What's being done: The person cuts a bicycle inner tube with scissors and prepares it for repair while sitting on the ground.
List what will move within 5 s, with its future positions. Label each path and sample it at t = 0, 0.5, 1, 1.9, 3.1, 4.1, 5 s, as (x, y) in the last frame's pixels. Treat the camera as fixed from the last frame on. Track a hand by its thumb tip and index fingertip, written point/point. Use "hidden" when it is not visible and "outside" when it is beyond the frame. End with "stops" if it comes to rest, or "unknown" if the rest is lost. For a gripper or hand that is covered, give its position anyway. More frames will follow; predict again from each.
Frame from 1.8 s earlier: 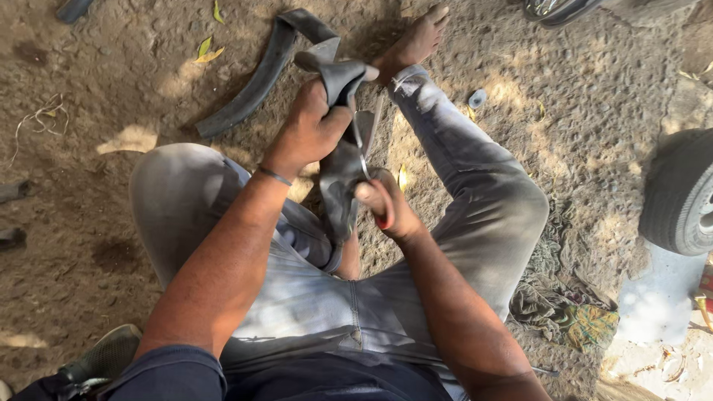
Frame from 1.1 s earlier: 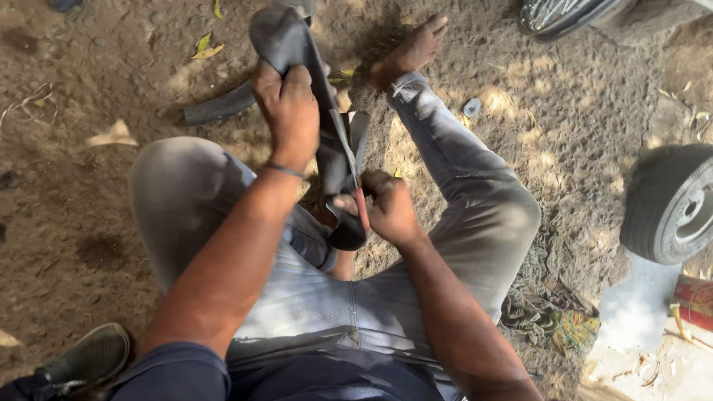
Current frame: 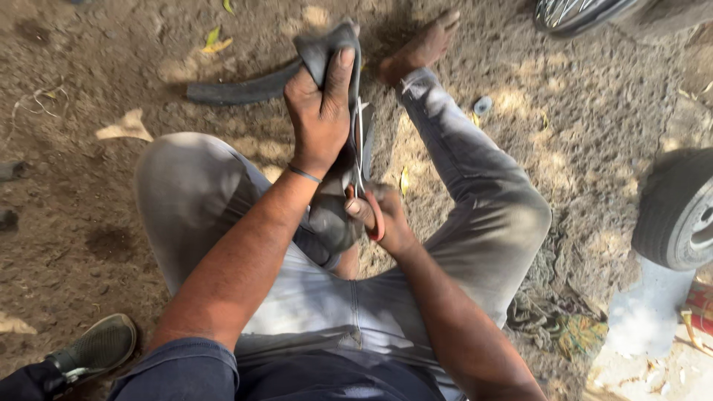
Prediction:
red-handled scissors: (361, 185) (368, 184) (378, 176) (357, 189) (368, 188) (385, 179) (368, 187)
black rubber inner tube: (343, 106) (352, 107) (364, 115) (328, 125) (357, 115) (372, 114) (330, 123)
left hand: (346, 64)/(353, 47) (359, 79)/(366, 66) (363, 91)/(376, 89) (325, 79)/(343, 55) (361, 74)/(365, 70) (386, 98)/(392, 100) (325, 54)/(336, 60)
right hand: (345, 206)/(347, 209) (352, 200)/(353, 199) (359, 193)/(359, 200) (346, 204)/(359, 207) (356, 201)/(354, 202) (366, 186)/(364, 186) (352, 215)/(363, 211)

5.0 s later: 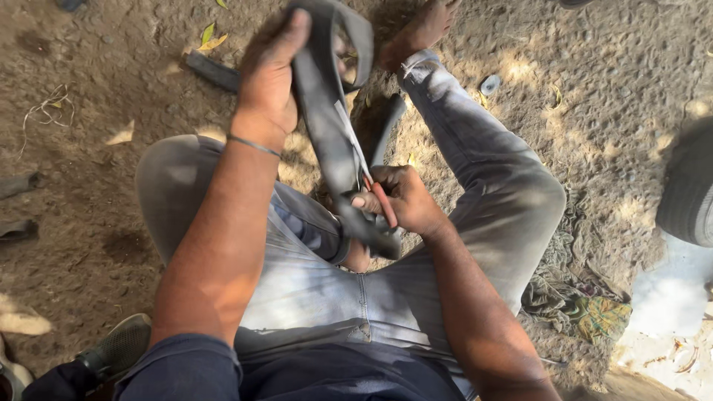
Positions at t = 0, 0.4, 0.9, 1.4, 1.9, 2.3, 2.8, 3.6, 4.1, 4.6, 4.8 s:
red-handled scissors: (367, 176) (369, 167) (382, 160) (395, 154) (399, 155) (377, 171) (339, 212) (367, 178) (373, 178) (370, 181) (365, 180)
black rubber inner tube: (323, 111) (348, 95) (366, 91) (388, 96) (392, 95) (351, 117) (319, 157) (318, 91) (339, 91) stops
left hand: (314, 38)/(325, 45) (336, 41)/(338, 18) (361, 64)/(361, 49) (381, 75)/(378, 52) (389, 89)/(374, 47) (360, 57)/(357, 88) (329, 149)/(324, 135) (293, 25)/(295, 10) (332, 54)/(345, 61) (326, 50)/(339, 52) (300, 30)/(317, 29)
right hand: (351, 206)/(363, 200) (354, 194)/(351, 191) (377, 181)/(363, 190) (374, 180)/(374, 177) (395, 169)/(384, 188) (362, 195)/(370, 198) (351, 227)/(367, 225) (356, 211)/(369, 206) (355, 211)/(356, 200) (350, 200)/(360, 203) (348, 205)/(358, 207)

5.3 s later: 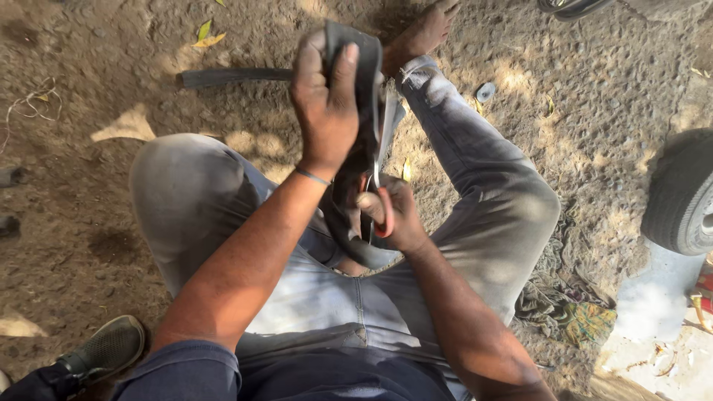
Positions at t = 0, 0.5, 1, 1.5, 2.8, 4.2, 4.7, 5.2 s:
red-handled scissors: (375, 178) (393, 162) (382, 178) (377, 174) (389, 160) (382, 182) (381, 182) (398, 170)
black rubber inner tube: (363, 100) (379, 107) (352, 115) (346, 87) (378, 93) (351, 105) (369, 104) (385, 107)
left hand: (356, 53)/(355, 41) (375, 62)/(373, 48) (339, 42)/(373, 50) (325, 61)/(346, 44) (380, 68)/(386, 64) (347, 44)/(351, 41) (366, 57)/(371, 46) (381, 74)/(384, 65)
right hand: (356, 204)/(357, 193) (374, 189)/(365, 189) (370, 207)/(369, 204) (361, 200)/(378, 204) (370, 185)/(363, 182) (369, 216)/(362, 203) (387, 200)/(365, 204) (402, 203)/(362, 197)

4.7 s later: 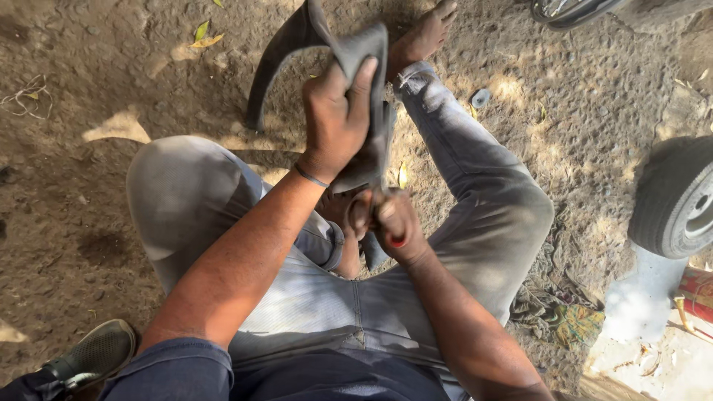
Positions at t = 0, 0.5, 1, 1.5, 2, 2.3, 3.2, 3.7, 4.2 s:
red-handled scissors: (382, 187) (399, 175) (401, 180) (364, 206) (379, 189) (370, 186) (384, 180) (405, 173) (406, 176)
black rubber inner tube: (372, 111) (387, 114) (393, 115) (339, 124) (344, 104) (357, 113) (388, 100) (398, 98) (399, 106)
left hand: (370, 66)/(374, 56) (384, 83)/(387, 74) (398, 92)/(399, 76) (346, 62)/(366, 74) (328, 50)/(332, 39) (360, 65)/(364, 49) (390, 84)/(394, 71) (408, 105)/(405, 76) (402, 108)/(399, 100)
right hand: (387, 205)/(366, 209) (404, 207)/(363, 202) (404, 192)/(371, 209) (361, 239)/(374, 219) (374, 220)/(371, 201) (367, 218)/(364, 201) (381, 202)/(367, 197) (397, 202)/(377, 188) (399, 192)/(379, 201)

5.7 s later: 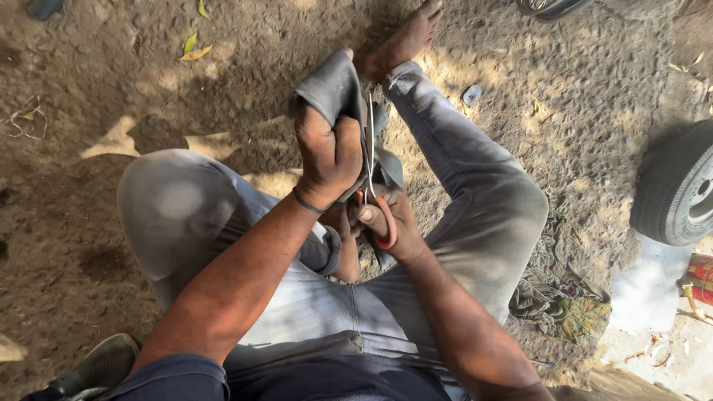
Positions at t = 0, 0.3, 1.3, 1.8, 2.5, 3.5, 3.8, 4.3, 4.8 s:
red-handled scissors: (370, 185) (379, 184) (368, 188) (357, 196) (369, 188) (370, 193) (362, 188) (358, 192) (373, 186)
black rubber inner tube: (343, 102) (357, 105) (325, 118) (329, 107) (347, 99) (344, 127) (317, 119) (325, 102) (345, 92)
left hand: (350, 116)/(350, 71) (361, 127)/(366, 76) (310, 88)/(336, 60) (326, 85)/(326, 63) (349, 88)/(347, 69) (335, 70)/(368, 83) (312, 64)/(324, 42) (330, 75)/(328, 57) (358, 90)/(359, 76)
right hand: (363, 209)/(355, 204) (370, 203)/(364, 200) (357, 212)/(377, 210) (343, 222)/(342, 210) (354, 212)/(352, 204) (354, 217)/(371, 208) (350, 214)/(369, 211) (341, 223)/(349, 208) (356, 224)/(350, 204)

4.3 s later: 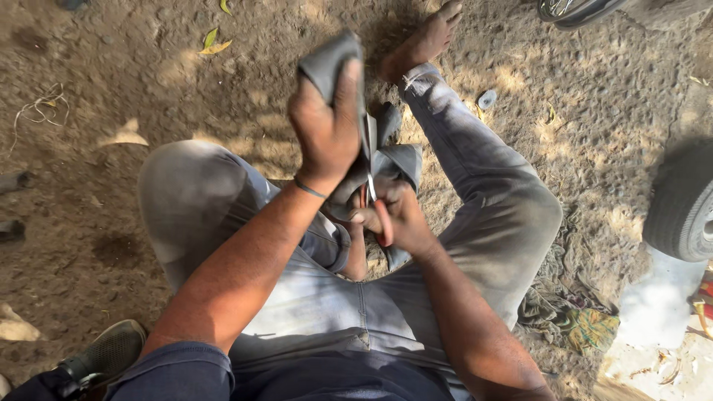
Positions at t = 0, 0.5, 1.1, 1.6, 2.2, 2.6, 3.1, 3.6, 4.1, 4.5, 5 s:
red-handled scissors: (371, 187) (387, 182) (391, 181) (389, 179) (366, 194) (367, 194) (378, 186) (375, 187) (388, 177) (372, 188) (363, 201)
black rubber inner tube: (345, 95) (366, 86) (379, 100) (378, 101) (332, 80) (338, 77) (360, 73) (363, 87) (379, 88) (335, 113) (335, 108)
left hand: (352, 67)/(351, 49) (379, 84)/(380, 70) (395, 98)/(397, 87) (392, 100)/(398, 88) (335, 54)/(341, 27) (346, 64)/(351, 53) (367, 79)/(370, 73) (376, 88)/(378, 74) (388, 95)/(391, 88) (338, 54)/(352, 36) (320, 48)/(333, 53)
right hand: (352, 217)/(360, 203) (368, 218)/(362, 199) (369, 206)/(363, 194) (376, 201)/(365, 199) (349, 226)/(368, 212) (346, 220)/(356, 211) (358, 215)/(357, 207) (352, 208)/(357, 203) (369, 206)/(361, 196) (364, 202)/(387, 203) (337, 225)/(338, 200)

